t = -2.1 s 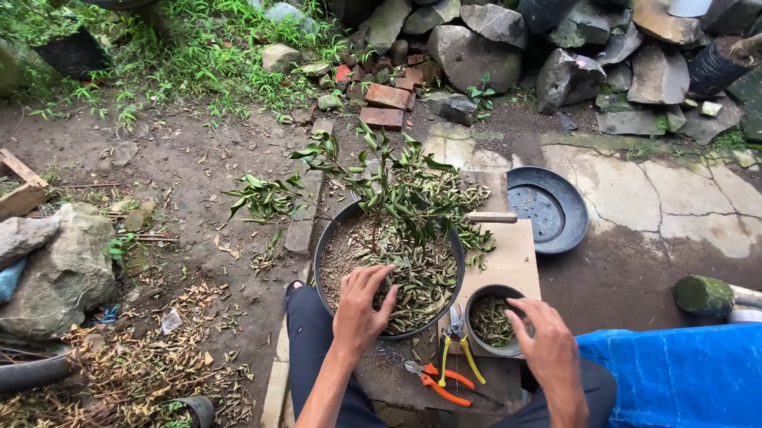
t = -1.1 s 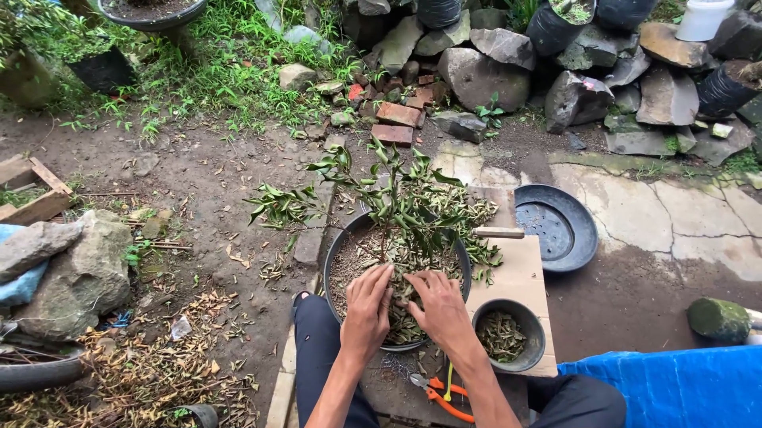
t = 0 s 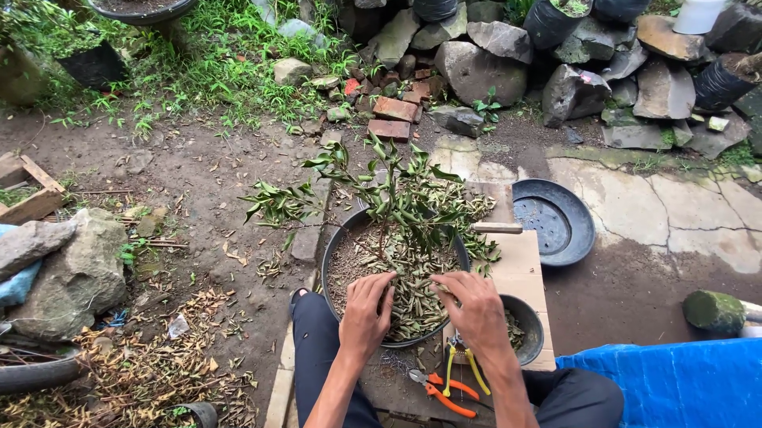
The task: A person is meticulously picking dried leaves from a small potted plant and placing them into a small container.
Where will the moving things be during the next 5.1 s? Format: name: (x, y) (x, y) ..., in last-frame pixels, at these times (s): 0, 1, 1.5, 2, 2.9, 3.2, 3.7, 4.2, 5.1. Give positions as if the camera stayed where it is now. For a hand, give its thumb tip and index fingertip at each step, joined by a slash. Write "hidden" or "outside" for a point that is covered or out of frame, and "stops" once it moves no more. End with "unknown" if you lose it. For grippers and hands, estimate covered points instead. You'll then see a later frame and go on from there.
pile of dried leaves: (412, 304) (396, 307) (405, 305) (405, 303) (399, 308) (405, 310) (410, 309) (419, 305) (419, 305)
left hand: (394, 292)/(394, 273) (386, 290)/(386, 267) (414, 307)/(393, 267) (414, 318)/(402, 272) (381, 319)/(385, 283) (389, 299)/(398, 272) (395, 294)/(398, 277) (401, 295)/(400, 280) (402, 295)/(402, 279)
right hand: (432, 293)/(433, 275) (392, 324)/(392, 284) (414, 297)/(433, 266) (415, 322)/(418, 280) (409, 311)/(407, 283) (419, 301)/(418, 281) (426, 299)/(417, 278) (429, 293)/(427, 280) (515, 327)/(516, 313)

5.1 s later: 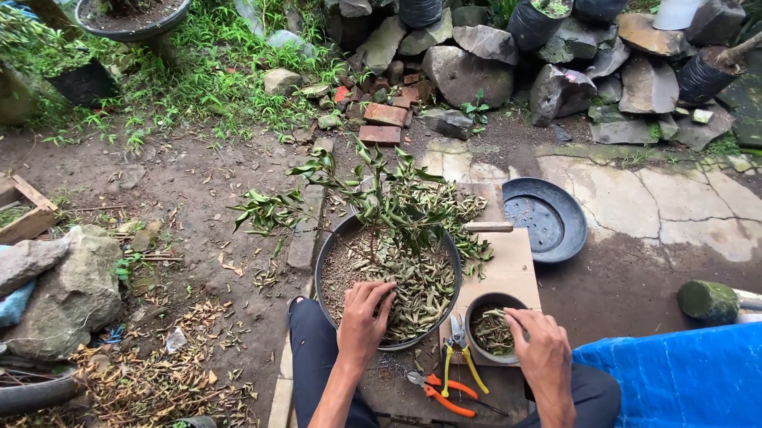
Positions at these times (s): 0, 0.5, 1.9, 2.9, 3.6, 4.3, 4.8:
pile of dried leaves: (413, 303) (413, 303) (391, 304) stops
left hand: (394, 298)/(393, 282) (395, 298)/(390, 277) (373, 324)/(360, 286) (389, 326)/(379, 285) (392, 319)/(383, 281) (378, 288)/(379, 271) (379, 288)/(378, 271)
right hand: (507, 324)/(507, 311) (495, 319)/(496, 302) (408, 315)/(415, 271) (401, 314)/(401, 277) (426, 313)/(426, 300) (410, 303)/(409, 286) (395, 300)/(398, 285)

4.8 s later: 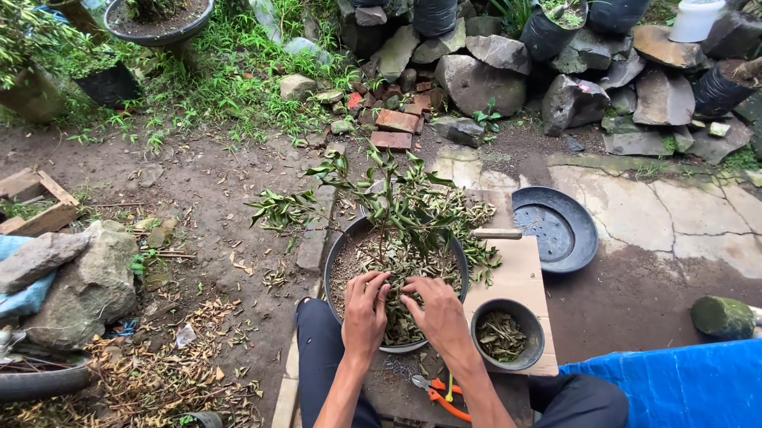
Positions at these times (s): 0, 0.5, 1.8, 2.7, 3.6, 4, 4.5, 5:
left hand: (387, 288)/(386, 272) (391, 292)/(390, 275) (397, 293)/(393, 276) (390, 299)/(396, 279) (392, 304)/(391, 281) (391, 306)/(388, 278) (375, 301)/(382, 278) (382, 290)/(385, 273)
right hand: (402, 301)/(405, 286) (416, 289)/(416, 274) (428, 290)/(429, 281) (421, 322)/(425, 291) (403, 313)/(402, 291) (399, 316)/(401, 283) (404, 306)/(405, 286) (401, 311)/(399, 285)

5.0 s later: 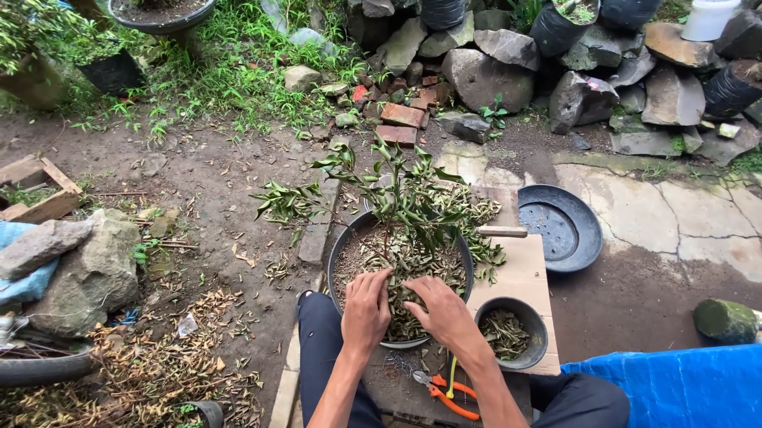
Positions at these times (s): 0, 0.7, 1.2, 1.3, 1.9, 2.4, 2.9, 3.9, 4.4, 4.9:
pile of dried leaves: (400, 306) (405, 309) (402, 308) (404, 307) (401, 308) (398, 309) (398, 305) (416, 303) (416, 303) (405, 306)
left hand: (387, 285)/(390, 268) (400, 297)/(399, 279) (405, 310)/(399, 275) (397, 301)/(393, 274) (387, 294)/(389, 277) (388, 293)/(393, 276) (386, 313)/(381, 283) (400, 293)/(400, 276) (401, 293)/(402, 280) (398, 294)/(393, 273)
right hand: (405, 306)/(404, 280) (418, 304)/(415, 285) (411, 310)/(412, 288) (414, 300)/(413, 284) (415, 300)/(413, 288) (401, 307)/(403, 278) (406, 303)/(408, 282) (457, 302)/(457, 289) (509, 325)/(512, 302) (414, 297)/(413, 274)

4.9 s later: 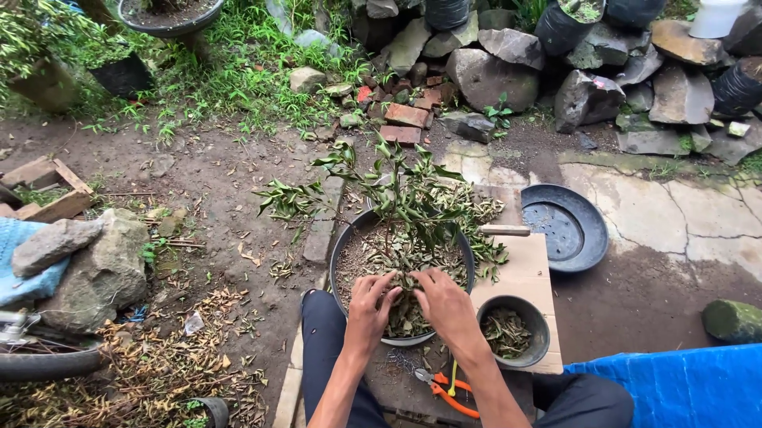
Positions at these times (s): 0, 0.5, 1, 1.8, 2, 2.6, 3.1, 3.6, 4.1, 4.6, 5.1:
left hand: (398, 291)/(394, 270) (387, 304)/(390, 276) (393, 318)/(385, 281) (393, 289)/(394, 266) (394, 288)/(392, 265) (390, 286)/(393, 271) (393, 284)/(395, 268) (394, 286)/(397, 273) (395, 287)/(398, 275) (399, 289)/(398, 271) (408, 313)/(397, 271)
right hand: (415, 295)/(414, 271) (401, 303)/(403, 265) (417, 315)/(424, 269) (416, 288)/(424, 265) (406, 301)/(408, 275) (403, 289)/(407, 273) (422, 282)/(423, 274) (427, 283)/(418, 274) (451, 288)/(447, 280) (508, 327)/(518, 301) (409, 295)/(410, 277)

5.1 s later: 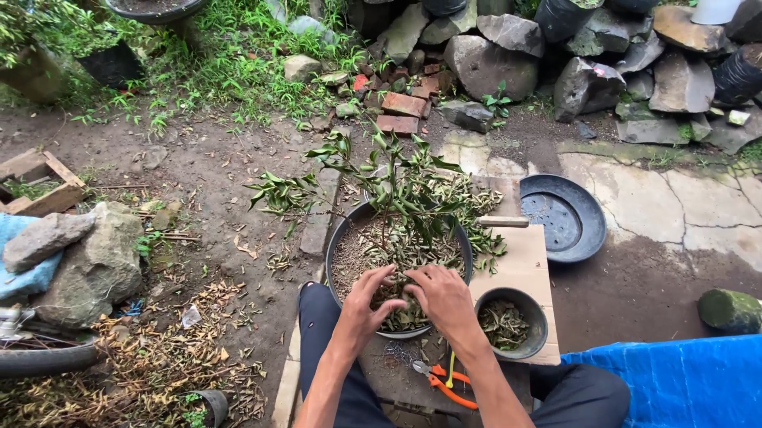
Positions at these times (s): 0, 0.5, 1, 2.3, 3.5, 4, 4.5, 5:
left hand: (405, 307)/(394, 265) (392, 303)/(388, 274) (394, 292)/(386, 263) (386, 277)/(390, 267) stops
right hand: (407, 288)/(407, 270) (410, 293)/(412, 267) (401, 296)/(414, 256) (400, 295)/(402, 278) (406, 281)/(406, 277) (426, 284)/(425, 277) (471, 281)/(468, 275) (502, 307)/(506, 289)

